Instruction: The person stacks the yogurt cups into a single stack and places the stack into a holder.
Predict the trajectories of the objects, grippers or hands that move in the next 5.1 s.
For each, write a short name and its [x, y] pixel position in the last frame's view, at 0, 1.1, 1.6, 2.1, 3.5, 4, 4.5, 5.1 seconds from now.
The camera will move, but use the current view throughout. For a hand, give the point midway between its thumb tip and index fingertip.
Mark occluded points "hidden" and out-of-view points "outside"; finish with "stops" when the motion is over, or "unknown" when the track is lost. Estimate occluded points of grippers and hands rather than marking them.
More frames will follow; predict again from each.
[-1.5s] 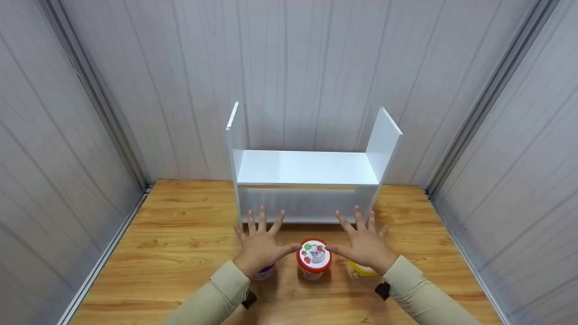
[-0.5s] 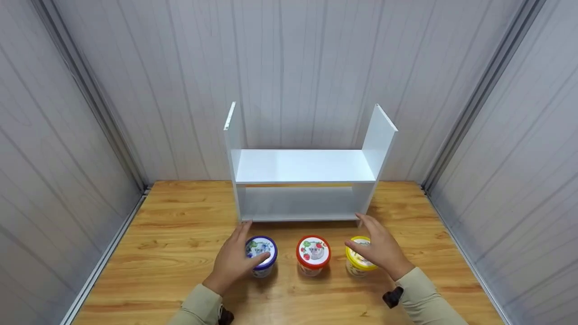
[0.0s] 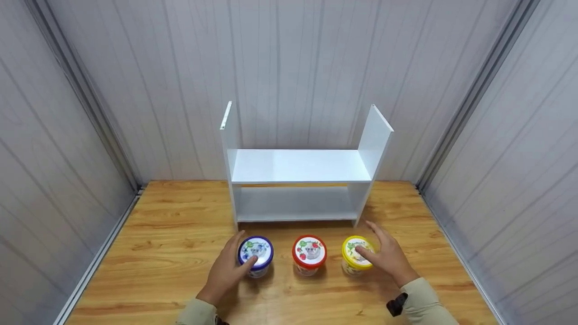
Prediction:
yellow-lidded yogurt cup: [357, 255] [357, 255] [359, 256] [359, 256] [359, 243] [354, 235] [344, 232] [330, 232]
right hand: [357, 233] [362, 245] [362, 248] [361, 249] [361, 237] [355, 229] [345, 226] [331, 225]

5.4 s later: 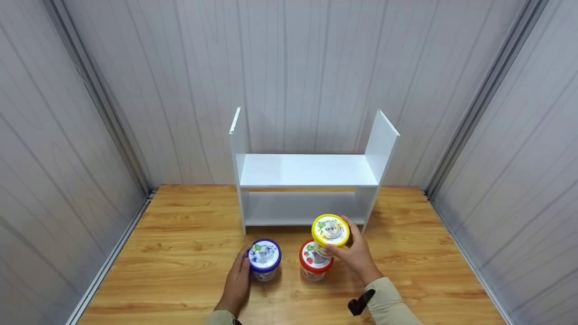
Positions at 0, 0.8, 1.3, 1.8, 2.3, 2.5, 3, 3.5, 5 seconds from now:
yellow-lidded yogurt cup: [330, 235] [314, 237] [305, 237] [296, 237] [287, 236] [285, 236] [276, 239] [271, 240] [263, 243]
right hand: [331, 229] [315, 230] [306, 231] [297, 230] [289, 230] [286, 231] [278, 233] [272, 234] [264, 237]

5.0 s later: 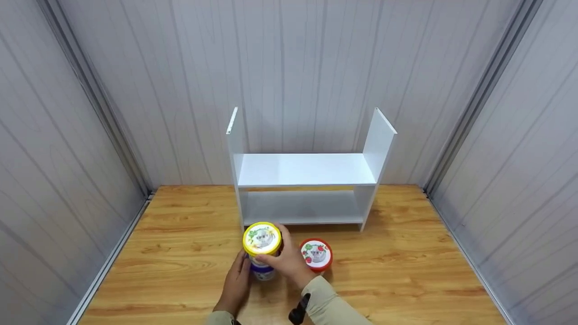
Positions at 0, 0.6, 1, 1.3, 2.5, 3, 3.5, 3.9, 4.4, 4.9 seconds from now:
right hand: [262, 237] [264, 237] [267, 236] [278, 235] [313, 239] [316, 243] [315, 248] stops

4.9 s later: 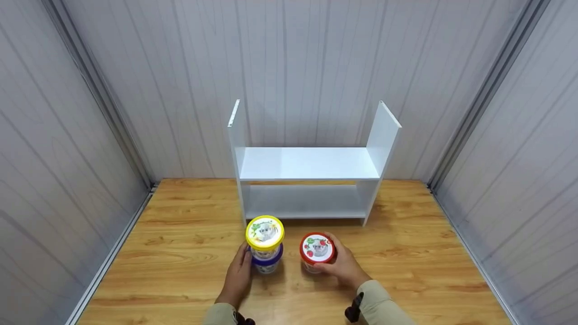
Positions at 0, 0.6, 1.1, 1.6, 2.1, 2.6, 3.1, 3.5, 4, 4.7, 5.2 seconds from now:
red-lidded yogurt cup: [316, 252] [317, 248] [316, 242] [314, 235] [311, 229] [309, 222] [306, 216] [301, 212] [296, 208] [284, 209] [275, 210]
right hand: [316, 246] [316, 242] [314, 236] [313, 230] [310, 223] [307, 215] [304, 210] [300, 205] [294, 201] [282, 201] [273, 204]

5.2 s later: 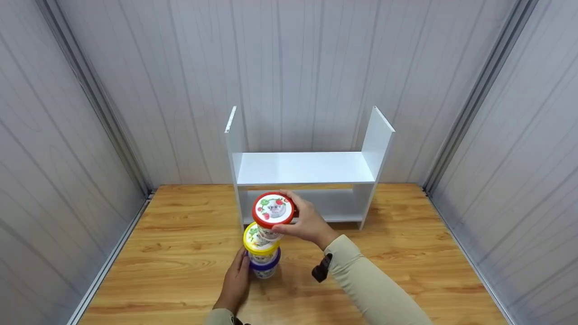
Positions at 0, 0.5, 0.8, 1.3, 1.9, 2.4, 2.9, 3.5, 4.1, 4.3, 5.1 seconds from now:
red-lidded yogurt cup: [273, 215] [267, 218] [265, 219] [262, 220] stops
right hand: [270, 208] [266, 209] [264, 211] [260, 212] [259, 212] [259, 211] [265, 210] [297, 203] [332, 196] [341, 194] [370, 180]

